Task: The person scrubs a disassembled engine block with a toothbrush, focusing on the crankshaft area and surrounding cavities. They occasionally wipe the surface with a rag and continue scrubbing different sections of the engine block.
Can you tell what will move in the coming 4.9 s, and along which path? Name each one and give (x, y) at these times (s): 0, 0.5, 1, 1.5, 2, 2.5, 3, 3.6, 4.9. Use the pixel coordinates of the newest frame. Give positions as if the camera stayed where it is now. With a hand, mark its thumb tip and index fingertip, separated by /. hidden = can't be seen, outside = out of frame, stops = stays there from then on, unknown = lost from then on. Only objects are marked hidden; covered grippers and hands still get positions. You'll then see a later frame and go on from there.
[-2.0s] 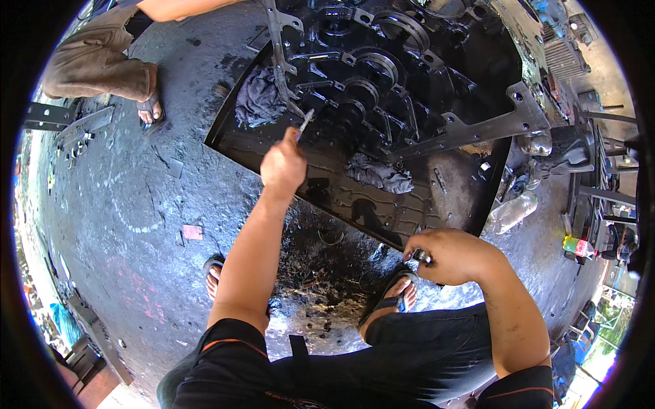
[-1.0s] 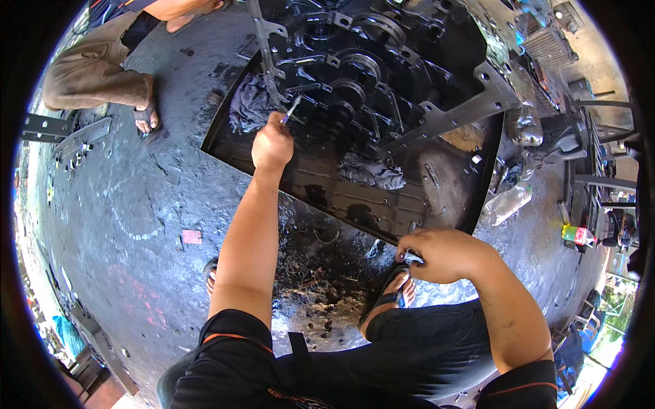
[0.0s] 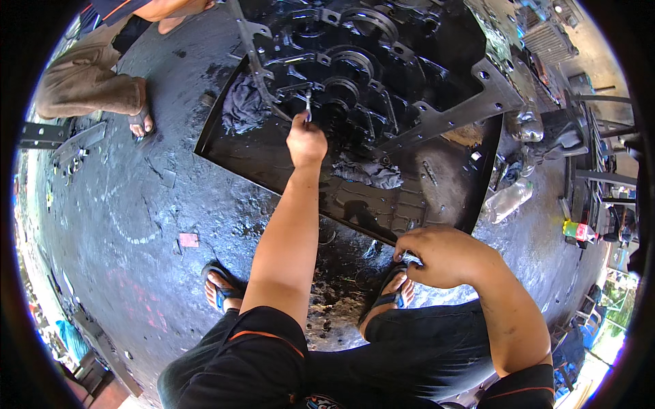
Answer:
white and purple toothbrush: (308, 107) (316, 101) (334, 101) (342, 108) (300, 146) (340, 79) (329, 76) (339, 86) (340, 98)
left hand: (309, 123)/(307, 112) (318, 111)/(317, 103) (331, 118)/(332, 106) (338, 124)/(338, 112) (292, 161)/(294, 150) (334, 99)/(338, 87) (327, 91)/(327, 78) (336, 104)/(335, 93) (332, 122)/(333, 110)
right hand: (411, 270)/(402, 258) (412, 266)/(404, 255) (416, 267)/(408, 254) (423, 264)/(414, 252) (421, 265)/(406, 254) (416, 266)/(402, 255) (420, 266)/(406, 254) (410, 270)/(404, 255) (413, 282)/(401, 269)

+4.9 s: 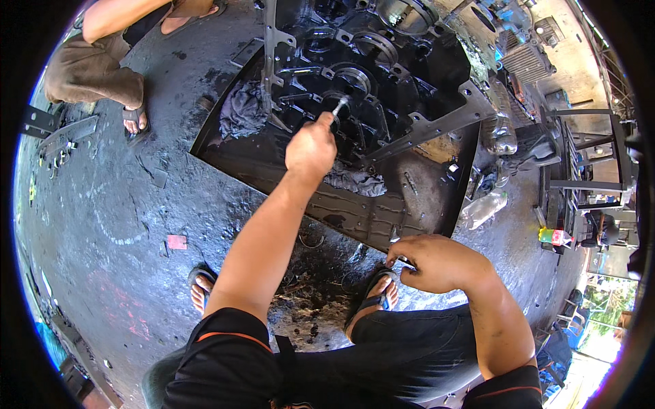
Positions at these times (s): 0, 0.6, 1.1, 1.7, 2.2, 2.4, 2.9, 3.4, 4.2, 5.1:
white and purple toothbrush: (337, 109) (272, 144) (370, 144) (366, 134) (369, 124) (367, 120) (262, 149) (334, 134) (336, 126) (342, 141)
left hand: (328, 131)/(329, 119) (266, 161)/(267, 155) (361, 155)/(365, 146) (362, 148)/(368, 141) (369, 138)/(371, 134) (368, 135)/(367, 128) (261, 168)/(264, 158) (333, 143)/(333, 131) (340, 125)/(347, 121) (340, 143)/(344, 137)
right hand: (405, 273)/(393, 263) (395, 272)/(382, 262) (402, 276)/(388, 267) (404, 276)/(389, 265) (407, 273)/(391, 265) (408, 273)/(391, 264) (401, 274)/(386, 263) (376, 280)/(375, 276) (372, 264)/(371, 261) (379, 265)/(374, 263)

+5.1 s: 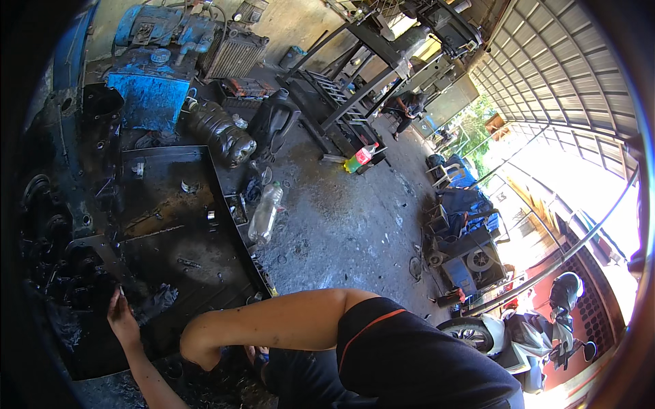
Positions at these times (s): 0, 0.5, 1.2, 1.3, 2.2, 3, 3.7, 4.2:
white and purple toothbrush: (120, 291) (117, 287) (128, 302) (128, 302) (104, 346) (129, 306) (128, 302) (128, 299)
left hand: (119, 296)/(119, 286) (121, 296)/(119, 285) (131, 315)/(124, 301) (132, 315)/(126, 301) (99, 353)/(95, 343) (132, 319)/(127, 307) (131, 312)/(125, 300) (129, 308)/(126, 299)
right hand: (213, 360)/(213, 359) (212, 362)/(212, 360) (208, 363)/(209, 361) (207, 364)/(208, 362) (208, 361)/(206, 359) (207, 364)/(209, 361) (206, 363)/(208, 361) (203, 359)/(201, 354)

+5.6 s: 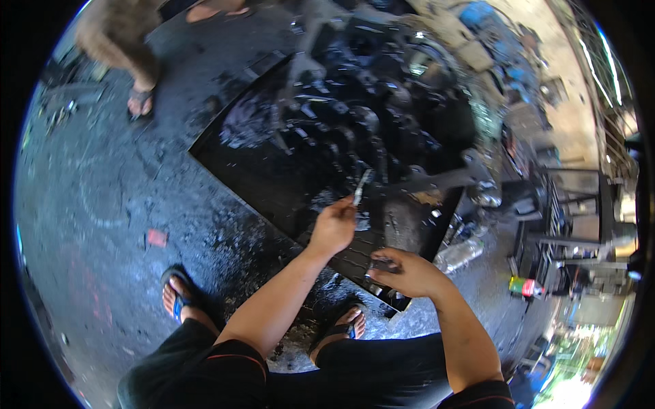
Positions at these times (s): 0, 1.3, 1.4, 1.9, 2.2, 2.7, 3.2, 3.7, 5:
white and purple toothbrush: (359, 191) (376, 186) (374, 190) (379, 174) (395, 133) (404, 95) (367, 73) (380, 68) (350, 65)
left hand: (353, 209)/(355, 201) (356, 211)/(365, 193) (356, 205)/(365, 192) (361, 190)/(366, 180) (373, 155)/(389, 128) (385, 115)/(387, 104) (346, 100)/(348, 84) (367, 87)/(361, 79) (330, 96)/(336, 66)
right hand: (371, 276)/(376, 258) (369, 279)/(371, 270) (374, 282)/(377, 276) (364, 288)/(366, 274) (367, 291)/(370, 276) (370, 292)/(372, 279) (411, 236)/(444, 196) (493, 92)/(497, 95) (491, 79)/(513, 79)

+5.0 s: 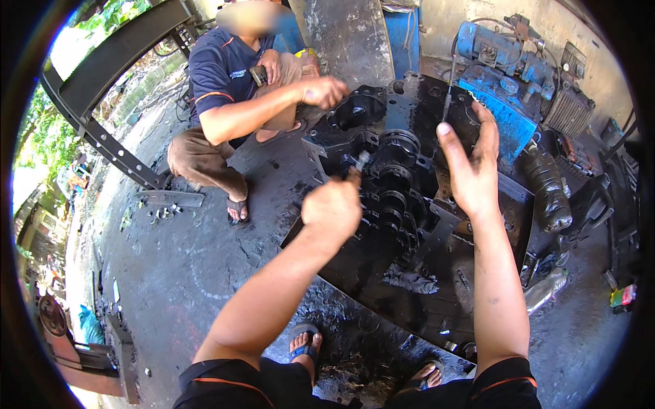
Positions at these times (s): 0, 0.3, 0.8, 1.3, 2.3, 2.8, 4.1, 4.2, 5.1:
white and purple toothbrush: (358, 168) (362, 166) (376, 158) (390, 175) (410, 197) (429, 196) (437, 198) (444, 192) (436, 204)
left hand: (349, 196)/(352, 171) (360, 194)/(355, 174) (371, 184)/(371, 165) (372, 211)/(381, 186) (385, 217)/(399, 198) (413, 215)/(422, 205) (436, 239)/(439, 206) (434, 231)/(435, 201) (427, 238)/(428, 208)
right hand: (439, 130)/(476, 106) (415, 174)/(462, 116) (415, 180)/(461, 114) (428, 156)/(460, 118) (434, 152)/(460, 115) (437, 152)/(462, 113) (446, 155)/(468, 111) (447, 154)/(468, 112) (442, 159)/(463, 111)

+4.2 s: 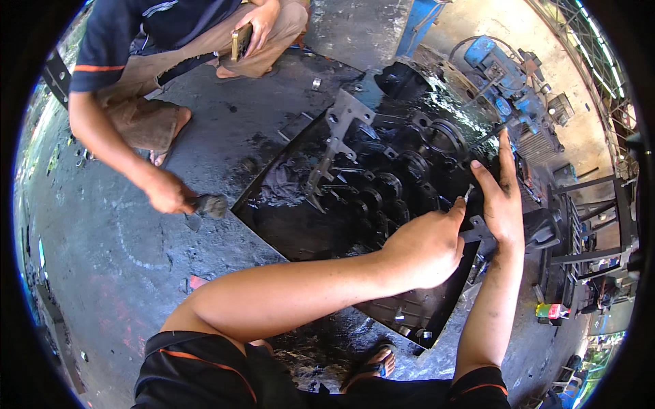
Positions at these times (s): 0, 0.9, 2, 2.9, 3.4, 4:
white and purple toothbrush: (465, 198) (441, 203) (296, 221) (301, 199) (310, 182) (314, 165)
left hand: (448, 234)/(450, 203) (428, 235)/(430, 204) (281, 226)/(285, 223) (293, 211)/(301, 202) (295, 200)/(303, 181) (300, 169)/(307, 164)
right hand: (476, 163)/(502, 132) (473, 167)/(501, 130) (499, 168)/(513, 137) (487, 197)/(506, 153) stops

